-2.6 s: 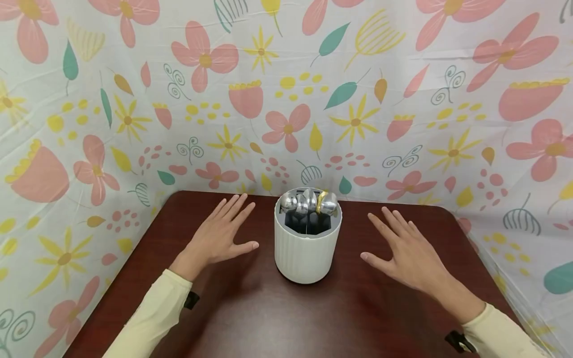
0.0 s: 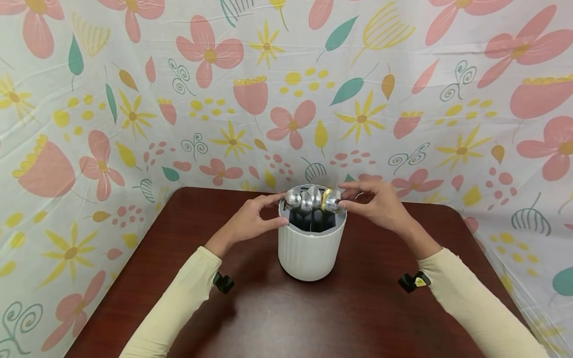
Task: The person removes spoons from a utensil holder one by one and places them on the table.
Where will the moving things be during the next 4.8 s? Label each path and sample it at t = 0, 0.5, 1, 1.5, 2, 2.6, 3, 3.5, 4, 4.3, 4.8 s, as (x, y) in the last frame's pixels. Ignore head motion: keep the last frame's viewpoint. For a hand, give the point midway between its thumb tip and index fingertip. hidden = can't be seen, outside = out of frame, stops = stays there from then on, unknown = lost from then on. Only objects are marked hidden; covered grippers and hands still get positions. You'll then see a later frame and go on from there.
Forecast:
silver spoon: (332, 201) (332, 201) (332, 201) (333, 202) (335, 198) (338, 190) (340, 182) (344, 169) (358, 156) (372, 156) (382, 175)
right hand: (349, 195) (347, 198) (347, 199) (347, 198) (349, 193) (355, 180) (355, 168) (362, 152) (383, 131) (397, 132) (403, 151)

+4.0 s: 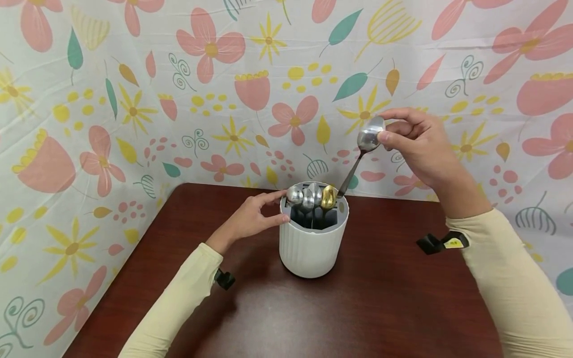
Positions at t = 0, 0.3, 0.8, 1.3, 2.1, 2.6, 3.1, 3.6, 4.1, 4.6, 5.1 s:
silver spoon: (362, 153) (375, 153) (385, 173) (382, 192) (370, 221) (365, 234) (363, 239) (360, 243) (359, 243) (358, 244) (354, 246)
right hand: (387, 128) (402, 129) (407, 149) (401, 170) (385, 201) (379, 215) (376, 221) (373, 225) (372, 225) (370, 224) (366, 225)

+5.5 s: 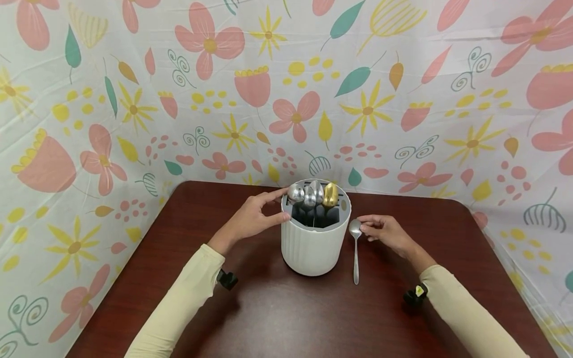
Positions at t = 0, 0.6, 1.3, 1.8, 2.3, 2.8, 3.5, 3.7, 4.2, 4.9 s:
right hand: (368, 224) (366, 226) (366, 230) (368, 231) (370, 232) (377, 219) (382, 201) (379, 190) (365, 184) (346, 191)

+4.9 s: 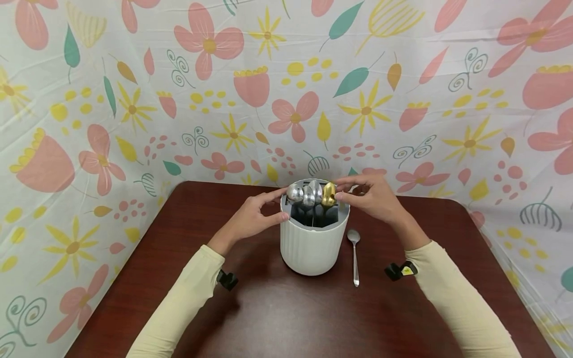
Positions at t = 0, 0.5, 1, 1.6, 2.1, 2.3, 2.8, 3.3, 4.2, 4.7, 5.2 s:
gold spoon: (329, 195) (329, 195) (329, 195) (331, 195) (332, 194) (332, 193) (334, 192) (336, 188) (346, 161) (369, 159) (383, 171)
right hand: (345, 190) (341, 192) (342, 192) (346, 193) (346, 189) (346, 188) (348, 186) (351, 179) (367, 142) (387, 136) (403, 152)

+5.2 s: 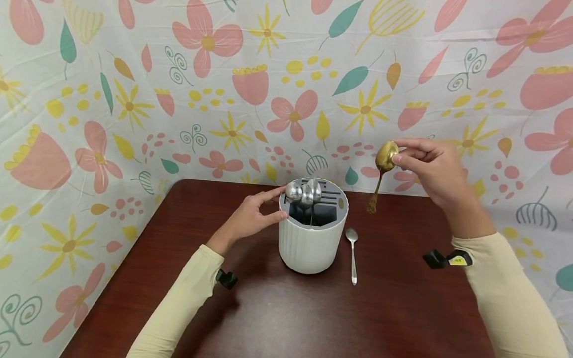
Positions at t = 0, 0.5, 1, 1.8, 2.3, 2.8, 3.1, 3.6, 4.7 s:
gold spoon: (382, 170) (384, 191) (381, 213) (379, 231) (378, 240) (378, 242) (377, 241) (374, 244) (370, 246)
right hand: (402, 152) (401, 172) (394, 193) (391, 212) (392, 221) (390, 223) (390, 222) (386, 223) (382, 225)

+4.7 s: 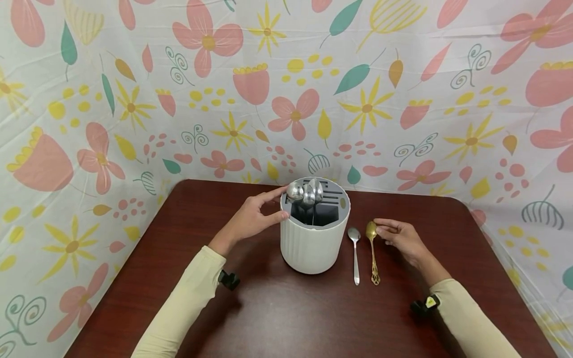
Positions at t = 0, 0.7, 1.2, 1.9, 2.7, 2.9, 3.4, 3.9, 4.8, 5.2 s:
right hand: (384, 225) (384, 226) (384, 229) (388, 231) (395, 204) (391, 195) (369, 180) (346, 179) (331, 188) (329, 192)

